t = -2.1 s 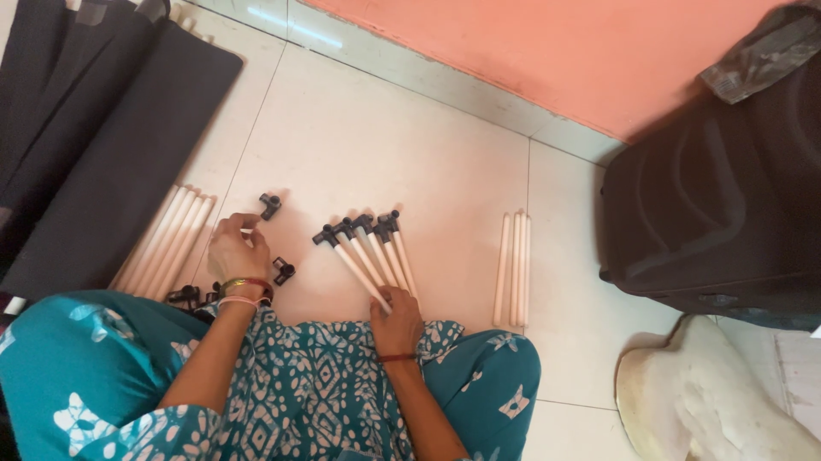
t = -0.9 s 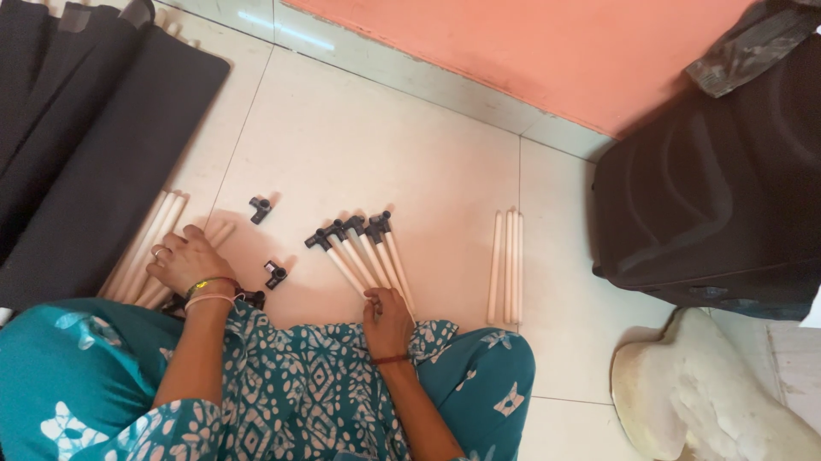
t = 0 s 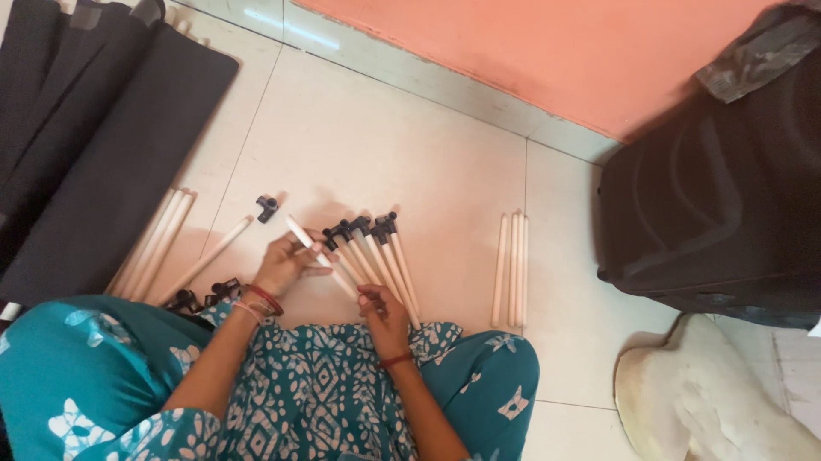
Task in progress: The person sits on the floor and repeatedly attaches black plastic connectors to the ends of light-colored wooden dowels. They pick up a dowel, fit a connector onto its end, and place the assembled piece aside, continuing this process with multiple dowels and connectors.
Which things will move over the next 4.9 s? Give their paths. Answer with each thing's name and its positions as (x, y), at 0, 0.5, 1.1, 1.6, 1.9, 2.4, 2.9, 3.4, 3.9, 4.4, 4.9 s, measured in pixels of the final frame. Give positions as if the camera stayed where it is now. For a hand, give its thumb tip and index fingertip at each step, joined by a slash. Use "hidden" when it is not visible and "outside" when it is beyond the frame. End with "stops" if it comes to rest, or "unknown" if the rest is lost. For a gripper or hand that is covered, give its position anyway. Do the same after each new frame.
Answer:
light wooden dowel: (323, 259) (364, 266) (347, 274) (351, 277) (350, 275) (349, 270) (351, 274) (356, 268) stops
black connector with red sticker: hidden hidden (270, 273) (297, 236) (296, 236) (306, 232) (312, 235) (298, 239) (333, 324) (340, 325) (335, 256)
left hand: (318, 245)/(322, 237) (308, 254)/(304, 246) (283, 278)/(278, 264) (284, 232)/(296, 232) (283, 232)/(299, 236) (292, 225)/(309, 235) (295, 227)/(316, 228) (305, 246)/(306, 228) (317, 261)/(318, 250) (343, 344)/(346, 315) (334, 270)/(330, 247)

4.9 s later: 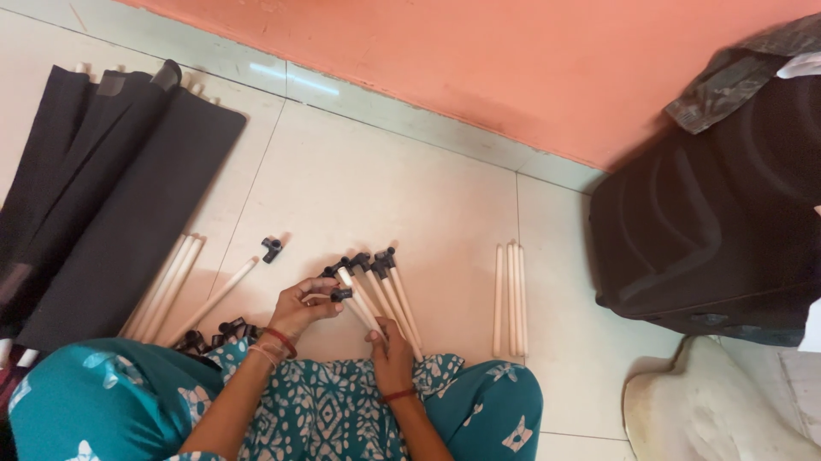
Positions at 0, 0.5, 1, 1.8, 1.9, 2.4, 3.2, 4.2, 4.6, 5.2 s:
light wooden dowel: (363, 305) (360, 304) (353, 310) (347, 318) (346, 317) (354, 316) (373, 304) (369, 309) stops
light wooden dowel: (212, 302) (212, 302) (212, 302) (212, 302) (212, 302) (212, 302) (212, 302) (219, 286) (316, 339) (360, 300)
black connector with red sticker: (340, 295) (327, 280) (308, 275) (304, 284) (305, 281) (325, 279) (344, 265) (331, 283) stops
black plastic connector: hidden hidden hidden hidden hidden hidden hidden (234, 335) (234, 335) (254, 309)
left hand: (339, 308)/(335, 285) (322, 292)/(326, 274) (297, 275)/(305, 265) (295, 275)/(307, 275) (290, 268)/(305, 268) (317, 281)/(324, 268) (287, 273)/(287, 257) (248, 274)/(248, 257) (326, 330)/(332, 319) (275, 330)/(271, 309)
right hand: (374, 328)/(373, 320) (371, 328)/(371, 321) (367, 333)/(369, 322) (368, 337)/(365, 323) (367, 336)/(366, 323) (371, 338)/(365, 334) (387, 324)/(389, 315) (392, 334)/(392, 311) (354, 339)/(357, 323) (404, 318)/(402, 309)

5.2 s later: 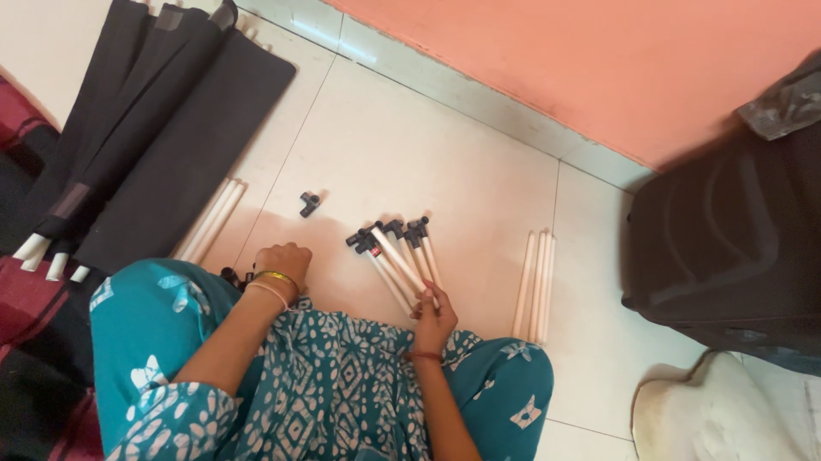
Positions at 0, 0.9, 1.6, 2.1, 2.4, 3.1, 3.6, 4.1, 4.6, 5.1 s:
light wooden dowel: (400, 261) (394, 267) (397, 273) (395, 274) (386, 264) (362, 267) (362, 273) (365, 279) (358, 278) (357, 282)
black plastic connector: (299, 256) (327, 225) (327, 227) (328, 228) (320, 225) (320, 231) (316, 235) (315, 241) (319, 245) (330, 250)
left hand: (302, 285)/(299, 264) (333, 232)/(339, 223) (319, 221)/(332, 220) (322, 213)/(336, 217) (318, 214)/(333, 216) (317, 217)/(328, 227) (327, 228)/(327, 238) (334, 234)/(321, 246) (333, 237)/(313, 253) (333, 237)/(324, 247)
right hand: (428, 289)/(426, 281) (431, 287)/(420, 283) (434, 286)/(425, 285) (432, 286)/(423, 285) (419, 287)/(409, 283) (391, 295)/(387, 285) (388, 299)/(389, 287) (390, 300)/(390, 289) (384, 303)/(380, 290) (383, 308)/(372, 308)

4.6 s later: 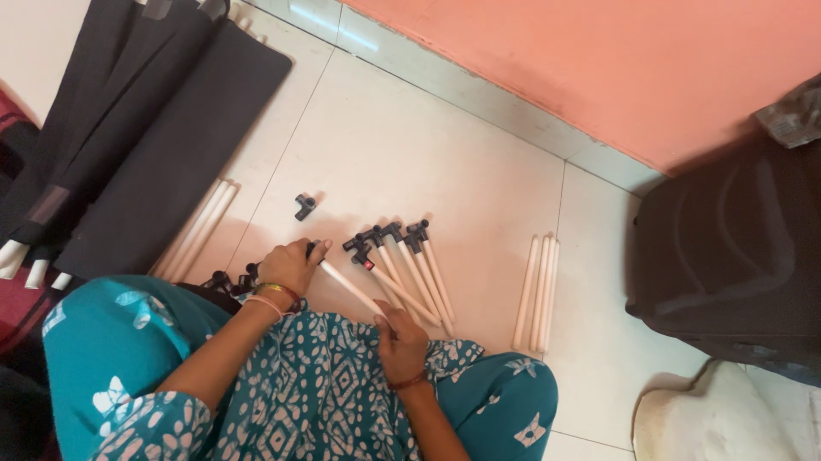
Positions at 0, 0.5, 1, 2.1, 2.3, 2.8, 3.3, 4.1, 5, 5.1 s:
light wooden dowel: (353, 289) (353, 290) (362, 278) (416, 285) stops
light wooden dowel: (204, 234) (204, 234) (204, 234) (204, 234) (204, 234) (204, 234) (204, 234) (199, 238) (320, 233) (336, 241)
black plastic connector: (313, 252) (324, 258) (339, 234) (393, 235) stops
black plastic connector: hidden hidden hidden hidden hidden (267, 281) (288, 279) (316, 293) stops
left hand: (329, 243)/(308, 258) (328, 244)/(319, 252) (318, 234)/(327, 225) (241, 256)/(233, 246) (242, 269)/(239, 264) (264, 228)/(272, 218) (290, 232)/(293, 226) (232, 243)/(210, 220) (317, 236)/(317, 218) (339, 251)/(340, 239)
right hand: (379, 315)/(376, 300) (379, 318)/(367, 317) (385, 306)/(372, 302) (421, 313)/(430, 291) (419, 312)/(428, 292) (420, 313)/(424, 292) (415, 314)/(408, 296) (412, 315)/(405, 297) (392, 308)/(387, 300) (385, 311)/(383, 300)

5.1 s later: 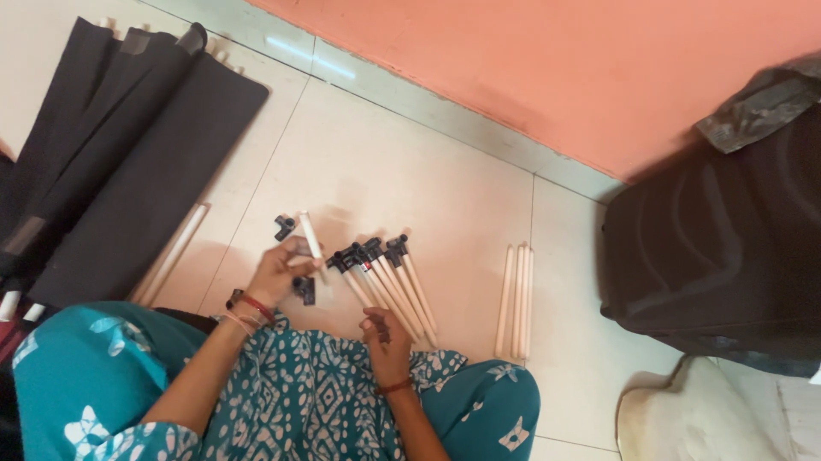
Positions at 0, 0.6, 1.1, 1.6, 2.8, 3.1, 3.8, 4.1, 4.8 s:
light wooden dowel: (316, 254) (361, 282) (351, 290) (371, 291) (369, 289) (369, 289) (359, 288) (353, 288) (349, 289)
black plastic connector: (303, 284) (322, 274) (304, 266) (300, 263) (282, 263) (280, 267) (282, 248) (291, 251) (292, 254)
black plastic connector: (307, 295) (312, 280) hidden hidden (316, 270) (319, 273) (300, 285) stops
left hand: (320, 265)/(321, 253) (310, 261)/(329, 266) (326, 271)/(331, 249) (330, 275)/(327, 248) (313, 271)/(322, 251) (311, 275)/(329, 254) (304, 259)/(306, 232) (310, 259)/(316, 238) (314, 264)/(315, 241)
right hand: (367, 320)/(365, 310) (379, 315)/(374, 307) (383, 313)/(374, 308) (405, 309)/(393, 307) (400, 308)/(389, 306) (400, 308)/(389, 306) (390, 310)/(382, 305) (383, 313)/(376, 308) (381, 314)/(380, 308)

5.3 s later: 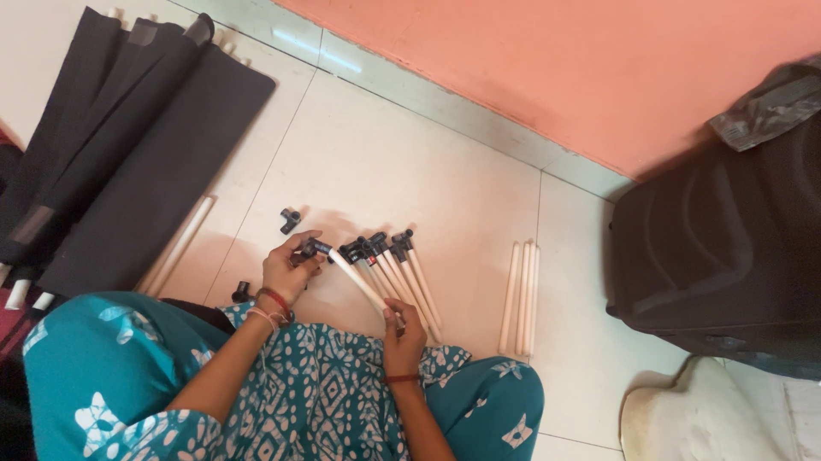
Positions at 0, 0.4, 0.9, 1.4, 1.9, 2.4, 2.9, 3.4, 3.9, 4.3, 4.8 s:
light wooden dowel: (362, 283) (353, 283) (352, 285) (349, 302) (349, 304) (352, 308) (350, 306) (338, 312) (342, 301) (394, 283) (395, 285)
black plastic connector: (313, 247) (308, 244) (307, 245) (305, 258) (312, 266) (320, 272) (314, 266) (306, 277) (313, 265) (376, 241) (378, 242)
left hand: (320, 260)/(320, 235) (310, 255)/(316, 228) (309, 254)/(316, 229) (296, 232)/(320, 236) (306, 247)/(325, 244) (319, 253)/(340, 254) (311, 245)/(334, 241) (321, 249)/(326, 275) (302, 238)/(313, 245) (277, 249)/(281, 239) (258, 244)/(259, 230)
right hand: (388, 309)/(387, 302) (381, 310)/(378, 301) (379, 312)/(375, 300) (362, 321)/(365, 306) (362, 321)/(363, 305) (369, 329)/(367, 314) (368, 324)/(365, 311) (361, 334)/(357, 318) (365, 324)/(361, 314) (404, 310)/(408, 292) (403, 320)/(409, 294)

